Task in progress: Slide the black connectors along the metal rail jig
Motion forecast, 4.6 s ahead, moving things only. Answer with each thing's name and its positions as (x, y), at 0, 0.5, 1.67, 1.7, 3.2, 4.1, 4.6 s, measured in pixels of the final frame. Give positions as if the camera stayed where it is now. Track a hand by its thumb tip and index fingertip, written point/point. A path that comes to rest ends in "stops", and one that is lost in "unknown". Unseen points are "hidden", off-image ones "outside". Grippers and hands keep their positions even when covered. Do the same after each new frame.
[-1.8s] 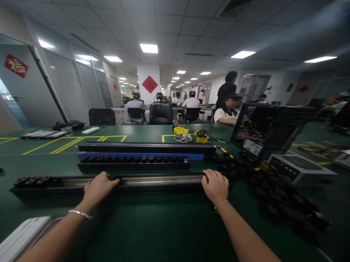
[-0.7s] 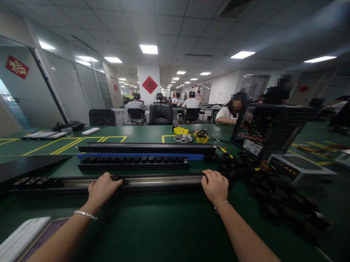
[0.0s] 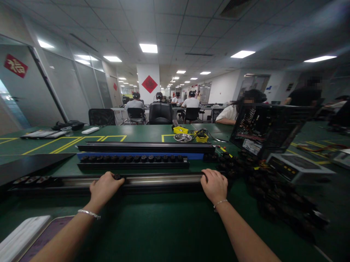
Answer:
black connector: (119, 178) (121, 177) (127, 177) (127, 177) (135, 177) (138, 177) (138, 177)
left hand: (123, 177)/(116, 179) (126, 178)/(119, 180) (131, 177)/(124, 178) (131, 177)/(124, 178) (139, 177)/(133, 178) (142, 177)/(135, 178) (142, 177)/(135, 178)

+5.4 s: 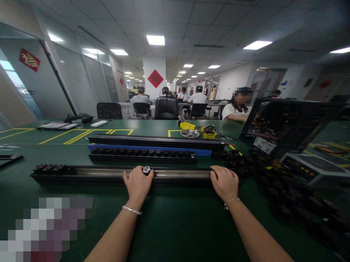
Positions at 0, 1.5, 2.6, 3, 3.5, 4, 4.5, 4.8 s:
black connector: (147, 171) (154, 171) (176, 173) (178, 172) (180, 173) (185, 171) (190, 172) (193, 172)
left hand: (151, 170)/(145, 171) (158, 172)/(151, 170) (171, 179)/(171, 174) (173, 180)/(174, 173) (173, 180)/(174, 168) (173, 180)/(174, 171) stops
right hand: (213, 171)/(210, 168) (195, 181)/(194, 175) (189, 189)/(182, 177) (186, 186)/(180, 177) (190, 186)/(182, 177) (193, 185)/(186, 176) (195, 183)/(191, 178) (190, 173)/(194, 166)

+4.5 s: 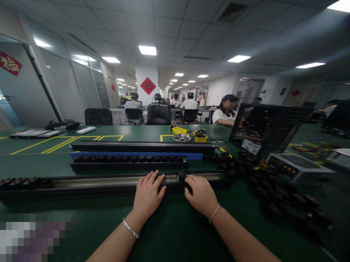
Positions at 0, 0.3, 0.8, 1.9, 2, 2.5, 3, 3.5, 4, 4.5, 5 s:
black connector: (182, 177) (185, 176) (185, 176) (191, 176) (191, 176) (194, 175) (195, 175) (196, 174) (201, 174) (203, 173) (206, 173)
right hand: (187, 187)/(183, 183) (182, 178)/(186, 170) (182, 176)/(184, 171) (189, 176)/(189, 173) (189, 176)/(189, 174) (191, 176)/(192, 172) (192, 175)/(194, 170) (194, 175)/(196, 169) (199, 176)/(199, 169) (201, 175)/(201, 169) (204, 175)/(204, 168)

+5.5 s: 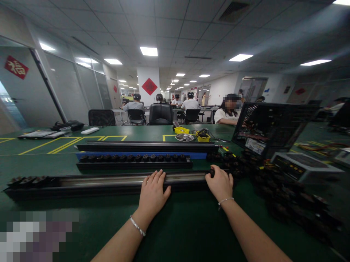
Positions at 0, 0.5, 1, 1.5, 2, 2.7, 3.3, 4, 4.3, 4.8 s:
black connector: (212, 172) (214, 173) (216, 172) (216, 172) (218, 171) (223, 171) (226, 171) (228, 171) (228, 170) (234, 171)
right hand: (211, 175)/(211, 167) (213, 175)/(213, 167) (214, 174)/(214, 167) (215, 175)/(215, 167) (217, 174)/(218, 167) (221, 174)/(221, 167) (224, 173)/(226, 166) (225, 172)/(227, 167) (226, 172)/(227, 167) (232, 173)/(232, 167)

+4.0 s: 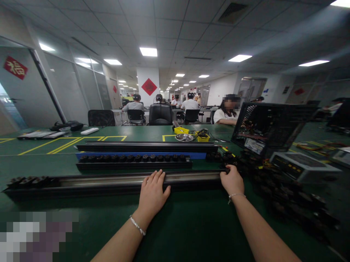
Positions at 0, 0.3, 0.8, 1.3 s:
black connector: (227, 170) (227, 170) (234, 171) (253, 169)
right hand: (225, 172)/(226, 167) (225, 172)/(226, 167) (231, 172)/(231, 167) (253, 172)/(253, 165)

